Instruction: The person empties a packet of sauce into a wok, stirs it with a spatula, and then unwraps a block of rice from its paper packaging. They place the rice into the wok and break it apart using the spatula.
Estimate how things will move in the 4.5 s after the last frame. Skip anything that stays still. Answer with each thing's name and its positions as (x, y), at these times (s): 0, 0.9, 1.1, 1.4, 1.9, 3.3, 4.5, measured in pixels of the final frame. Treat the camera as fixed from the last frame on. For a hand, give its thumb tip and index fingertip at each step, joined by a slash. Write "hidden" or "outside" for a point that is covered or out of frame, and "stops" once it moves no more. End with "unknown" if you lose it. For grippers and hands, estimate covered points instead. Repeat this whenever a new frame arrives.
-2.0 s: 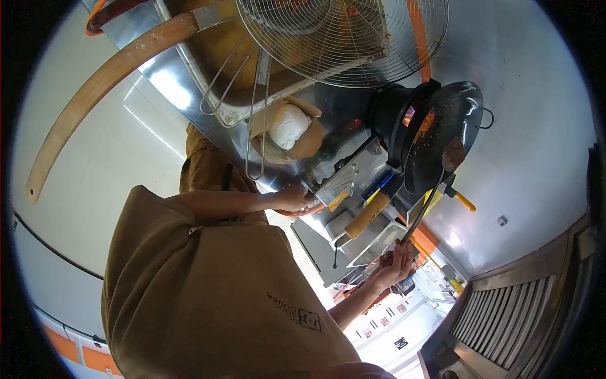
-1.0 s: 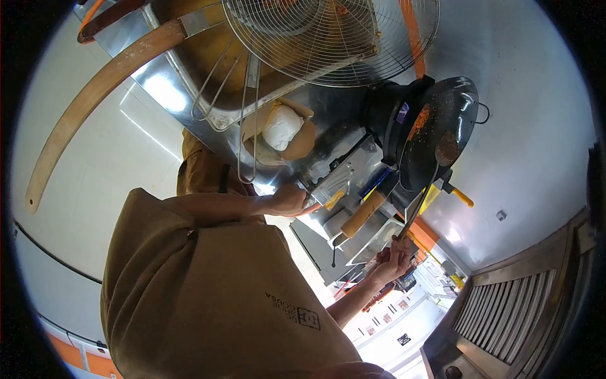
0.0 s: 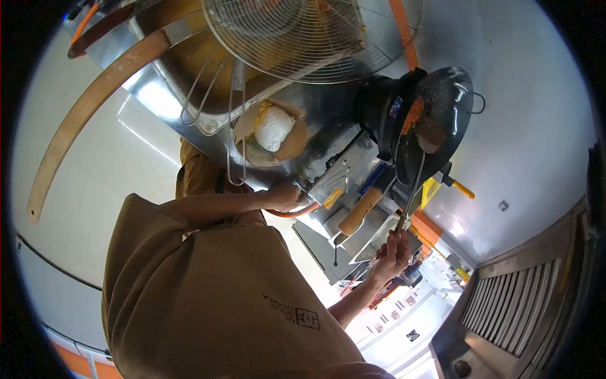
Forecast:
black wok with wooden handle: (429, 126) (439, 141) stops
long metal spatula with wooden grip: (417, 184) (445, 205) (437, 229) (447, 204) (447, 194) (450, 214) (442, 214)
left hand: (300, 203)/(305, 202) (379, 231)/(377, 219) (376, 231)/(375, 219) (373, 228)/(372, 216) (371, 222)/(372, 211) (377, 224)/(373, 220) (372, 227)/(371, 212)
right hand: (394, 237)/(402, 230) (429, 256)/(435, 249) (441, 261)/(439, 257) (449, 233)/(444, 226) (446, 222)/(444, 214) (453, 232)/(449, 233) (449, 231)/(448, 236)

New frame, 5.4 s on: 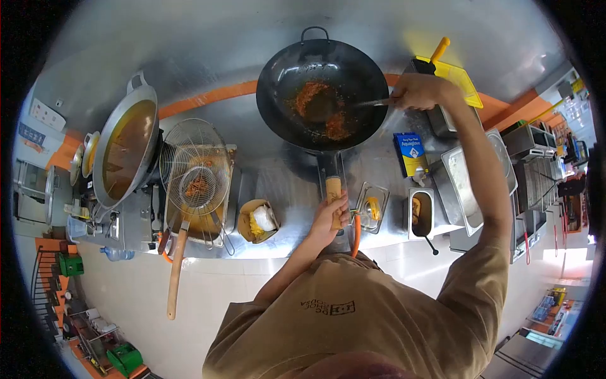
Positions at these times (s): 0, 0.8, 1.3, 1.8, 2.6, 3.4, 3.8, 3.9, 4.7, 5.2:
long metal spatula with wooden grip: (362, 104) (362, 65) (351, 47) (310, 50) (375, 115) (337, 100) (347, 97) (370, 106) (362, 98) (390, 114)
left hand: (345, 197)/(346, 193) (324, 193)/(319, 198) (304, 192)/(295, 199) (299, 194)/(292, 201) (330, 195)/(330, 199) (329, 194)/(330, 199) (326, 194)/(336, 195) (324, 195)/(334, 194) (340, 236)/(338, 242) (345, 232)/(348, 236)
right hand: (406, 104)/(409, 105) (403, 68)/(405, 61) (390, 32)/(386, 32) (340, 11)/(335, 14) (425, 79)/(420, 81) (369, 86)/(376, 89) (397, 90)/(409, 87) (404, 88)/(418, 84) (401, 103)/(396, 103) (410, 123)/(406, 116)

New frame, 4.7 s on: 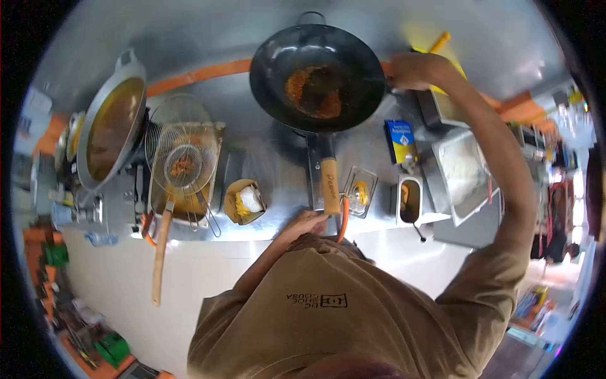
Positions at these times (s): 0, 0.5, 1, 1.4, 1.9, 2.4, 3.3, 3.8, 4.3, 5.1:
long metal spatula with wooden grip: (360, 81) (356, 89) (340, 123) (336, 126) (336, 131) (356, 140) (352, 91) (357, 113) (378, 116) (343, 88)
left hand: (328, 219)/(326, 225) (334, 215)/(336, 219) (331, 219)/(329, 224) (332, 215)/(329, 220) (328, 214)/(326, 220) (328, 226)/(324, 230) (297, 251)/(293, 253) (282, 273)/(280, 267) (266, 260)/(267, 252) (251, 208)/(242, 187)
right hand: (399, 89)/(393, 89) (408, 109)/(404, 102) (376, 156)/(377, 161) (372, 167)/(372, 162) (375, 177)/(374, 169) (405, 190)/(413, 181) (390, 117)/(398, 125) (405, 117)/(405, 121) (429, 95)/(431, 114) (386, 77)/(385, 91)

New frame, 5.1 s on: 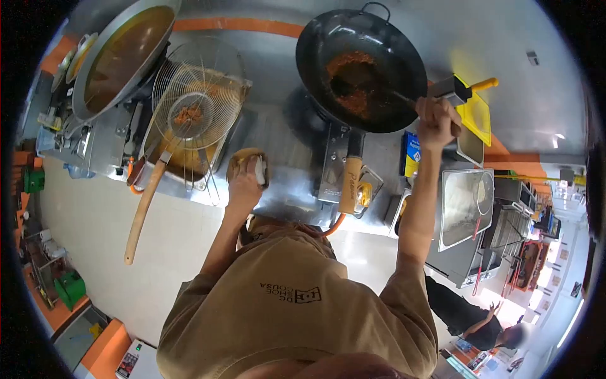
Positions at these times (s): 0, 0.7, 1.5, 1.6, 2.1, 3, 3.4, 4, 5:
long metal spatula with wooden grip: (392, 93) (395, 92) (383, 129) (380, 132) (376, 127) stops
white rice wrapper: (259, 171) (257, 170) (259, 143) (271, 130) (249, 136) (247, 166) (283, 144) (303, 129) (365, 107)
left hand: (256, 181)/(254, 156) (265, 183)/(255, 155) (230, 135)/(275, 118) (242, 121)/(286, 112) (218, 133)/(255, 121) (224, 161)/(246, 149) (269, 125)/(285, 117) (305, 110)/(310, 99) (361, 74)/(376, 77)
right hand: (451, 109)/(443, 120) (454, 110)/(449, 122) (399, 190)/(401, 171) (404, 195)/(406, 168) (280, 182)/(280, 161) (264, 201)/(282, 175) (303, 200)/(323, 182) (333, 167)/(343, 147) (391, 135)/(396, 118)

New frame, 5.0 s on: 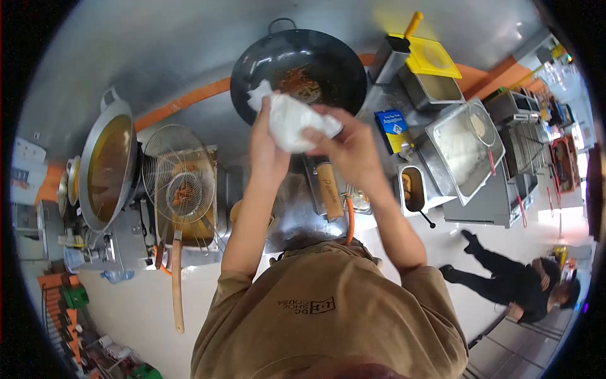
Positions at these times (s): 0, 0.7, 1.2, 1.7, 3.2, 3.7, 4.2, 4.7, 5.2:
long metal spatula with wooden grip: (331, 127) (331, 127) (331, 127) (331, 127) (321, 104) (332, 115) (354, 104) (342, 99) (331, 91)
white rice wrapper: (294, 120) (311, 44) (297, 27) (228, 217) (271, 191) stops
block of white rice: hidden (315, 48) (287, 93) (287, 93) (294, 96) (314, 95) (298, 93) (288, 87) (283, 82)
left hand: (263, 100)/(282, 92) (238, 166)/(260, 156) (236, 203)/(254, 192) (228, 241)/(219, 222) (345, 177)/(340, 176) (342, 178)/(337, 174) (339, 178)/(334, 176) stops
right hand: (307, 133)/(310, 115) (298, 25)/(302, 20) (302, 2)/outside (257, 226)/(232, 224) (349, 114)/(347, 111) (367, 135)/(361, 132) (382, 122)/(378, 121) (374, 112)/(362, 103) (362, 90)/(351, 85)

